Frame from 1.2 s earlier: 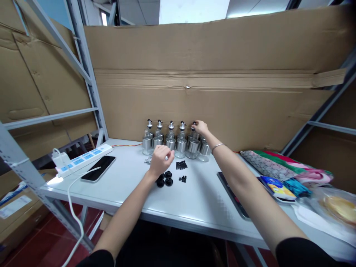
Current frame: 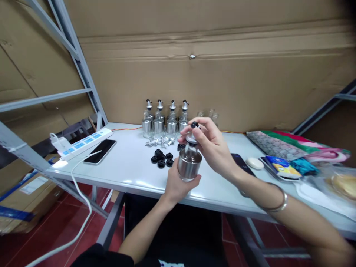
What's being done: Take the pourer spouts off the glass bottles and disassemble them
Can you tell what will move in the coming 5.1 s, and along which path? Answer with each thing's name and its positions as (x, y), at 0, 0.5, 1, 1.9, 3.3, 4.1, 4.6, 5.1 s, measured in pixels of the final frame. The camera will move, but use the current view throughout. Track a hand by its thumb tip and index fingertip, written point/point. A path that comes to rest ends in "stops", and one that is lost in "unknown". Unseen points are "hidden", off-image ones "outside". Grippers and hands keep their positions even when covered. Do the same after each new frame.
glass bottle with steel sleeve: (189, 162) (188, 166) (189, 168) (193, 170) hidden (201, 119) stops
silver pourer spout: (192, 135) (193, 137) (195, 138) (213, 146) (201, 112) (183, 138) (180, 136) (177, 139)
black spout lever: (195, 125) (195, 130) (197, 130) (208, 151) (196, 112) (190, 125) (185, 134) (182, 135)
left hand: (201, 177)/(188, 162) (199, 180)/(186, 166) (202, 184)/(191, 169) (203, 186)/(190, 168) (183, 130)/(183, 119) (186, 147)/(183, 140) (182, 137)/(181, 135) (186, 150)/(178, 137)
right hand: (194, 130)/(190, 126) (190, 139)/(183, 136) (195, 137)/(189, 140) (199, 152)/(200, 150) (198, 113)/(196, 112) (184, 135)/(183, 136) (180, 137)/(180, 129) (177, 142)/(177, 129)

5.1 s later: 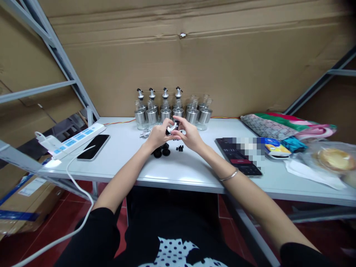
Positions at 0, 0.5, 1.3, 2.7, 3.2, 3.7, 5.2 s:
black spout lever: (176, 124) (175, 126) (184, 125) (177, 134) (176, 135) (175, 135) hidden
left hand: (181, 138)/(172, 126) (174, 135)/(169, 135) (172, 131)/(166, 133) (171, 129)/(164, 131) (172, 129)/(164, 131) (172, 129)/(164, 132) (173, 129)/(174, 129)
right hand: (171, 131)/(170, 117) (172, 133)/(171, 123) (187, 124)/(188, 127) (184, 136)/(177, 135) (178, 139)/(172, 138) (178, 139)/(173, 138) (176, 128)/(177, 132)

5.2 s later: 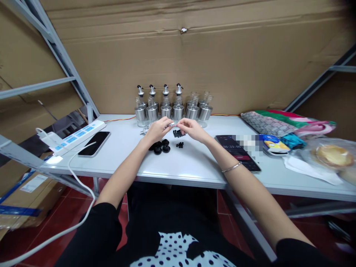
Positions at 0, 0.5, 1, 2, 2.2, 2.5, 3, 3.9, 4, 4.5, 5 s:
small black spout plug: (177, 125) (179, 132) (179, 139) (179, 141) (180, 145) stops
left hand: (174, 125)/(174, 126) (173, 124)/(174, 124) (173, 124)/(174, 124) (174, 125)/(174, 126) (174, 125)/(174, 126) (175, 125)/(174, 125) (174, 122)/(178, 116) (179, 131)/(179, 121) (180, 130)/(179, 121) (181, 130)/(175, 123) (182, 134)/(178, 123)
right hand: (177, 125)/(178, 129) (181, 133)/(179, 136) (181, 139)/(180, 142) (177, 143)/(182, 145) (178, 141)/(183, 144) (177, 140)/(182, 143) (172, 126)/(170, 127) (173, 118)/(180, 130) (174, 117)/(181, 130) (175, 119)/(181, 130) (179, 122)/(182, 130)

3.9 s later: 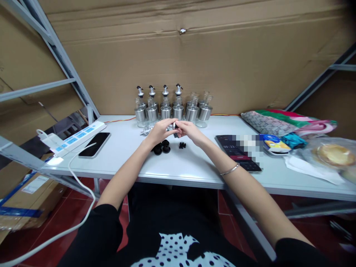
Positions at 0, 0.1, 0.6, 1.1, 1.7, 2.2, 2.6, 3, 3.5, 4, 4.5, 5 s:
silver pourer spout: (174, 125) (174, 125) (174, 125) (176, 127) (170, 122) (167, 123) (171, 127) stops
black screw collar: hidden hidden hidden (180, 127) (175, 122) (171, 123) (175, 128) (171, 124) (172, 123) (173, 125) (172, 125) (174, 127)
left hand: (178, 131)/(178, 122) (179, 131)/(178, 122) (180, 130)/(175, 123) (181, 134)/(177, 124) (169, 115)/(164, 126) (167, 113)/(161, 127) (168, 122)/(165, 129) (166, 118)/(162, 126) (165, 114)/(161, 127) (166, 119)/(161, 129) (167, 114)/(161, 128) (168, 118)/(164, 129)
right hand: (173, 119)/(180, 131) (174, 118)/(180, 130) (174, 119)/(181, 130) (178, 122)/(181, 131) (174, 116)/(178, 131) (169, 126)/(173, 129) (174, 120)/(173, 133) (171, 120)/(173, 131) (171, 126)/(172, 126) (168, 131)/(171, 125) (170, 129)/(171, 126) (171, 130)/(168, 122)

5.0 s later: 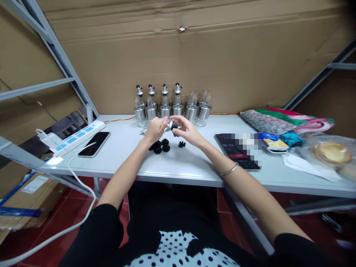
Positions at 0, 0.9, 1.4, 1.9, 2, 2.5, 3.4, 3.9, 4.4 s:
silver pourer spout: (169, 124) (168, 124) (169, 124) (168, 123) (167, 123) (169, 125) (167, 122) (154, 112) (155, 127)
black screw collar: (174, 126) (172, 124) (172, 125) (172, 124) (171, 125) (174, 126) (171, 124) (166, 144) (167, 152)
left hand: (168, 117)/(164, 128) (168, 114)/(162, 128) (167, 118)/(163, 128) (166, 114)/(161, 128) (166, 114)/(162, 128) (168, 120)/(163, 128) (165, 117)/(162, 127) (151, 112)/(151, 115) (155, 124)/(154, 124)
right hand: (171, 129)/(168, 121) (171, 129)/(168, 122) (169, 125)/(167, 122) (170, 129)/(168, 123) (171, 129)/(167, 124) (175, 116)/(170, 121) (172, 127)/(169, 126) (165, 145)/(163, 142) (167, 156)/(164, 152)

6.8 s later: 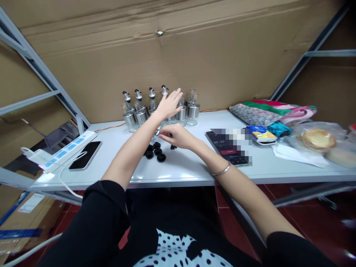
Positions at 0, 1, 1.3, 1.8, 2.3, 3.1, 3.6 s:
glass bottle with steel sleeve and spout: (165, 95) (165, 95) (165, 95) (165, 95) (161, 99) (140, 118) (151, 127)
left hand: (180, 106)/(181, 94) (141, 109)/(138, 101) (139, 122)/(135, 109) (130, 127)/(126, 122) (125, 124)/(122, 118) (158, 123)/(148, 113) (165, 135)/(157, 121)
right hand: (160, 136)/(160, 138) (170, 125)/(168, 112) (174, 112)/(172, 97) (166, 89)/(170, 83) (163, 83)/(162, 84) (149, 114)/(152, 98) (157, 125)/(158, 105)

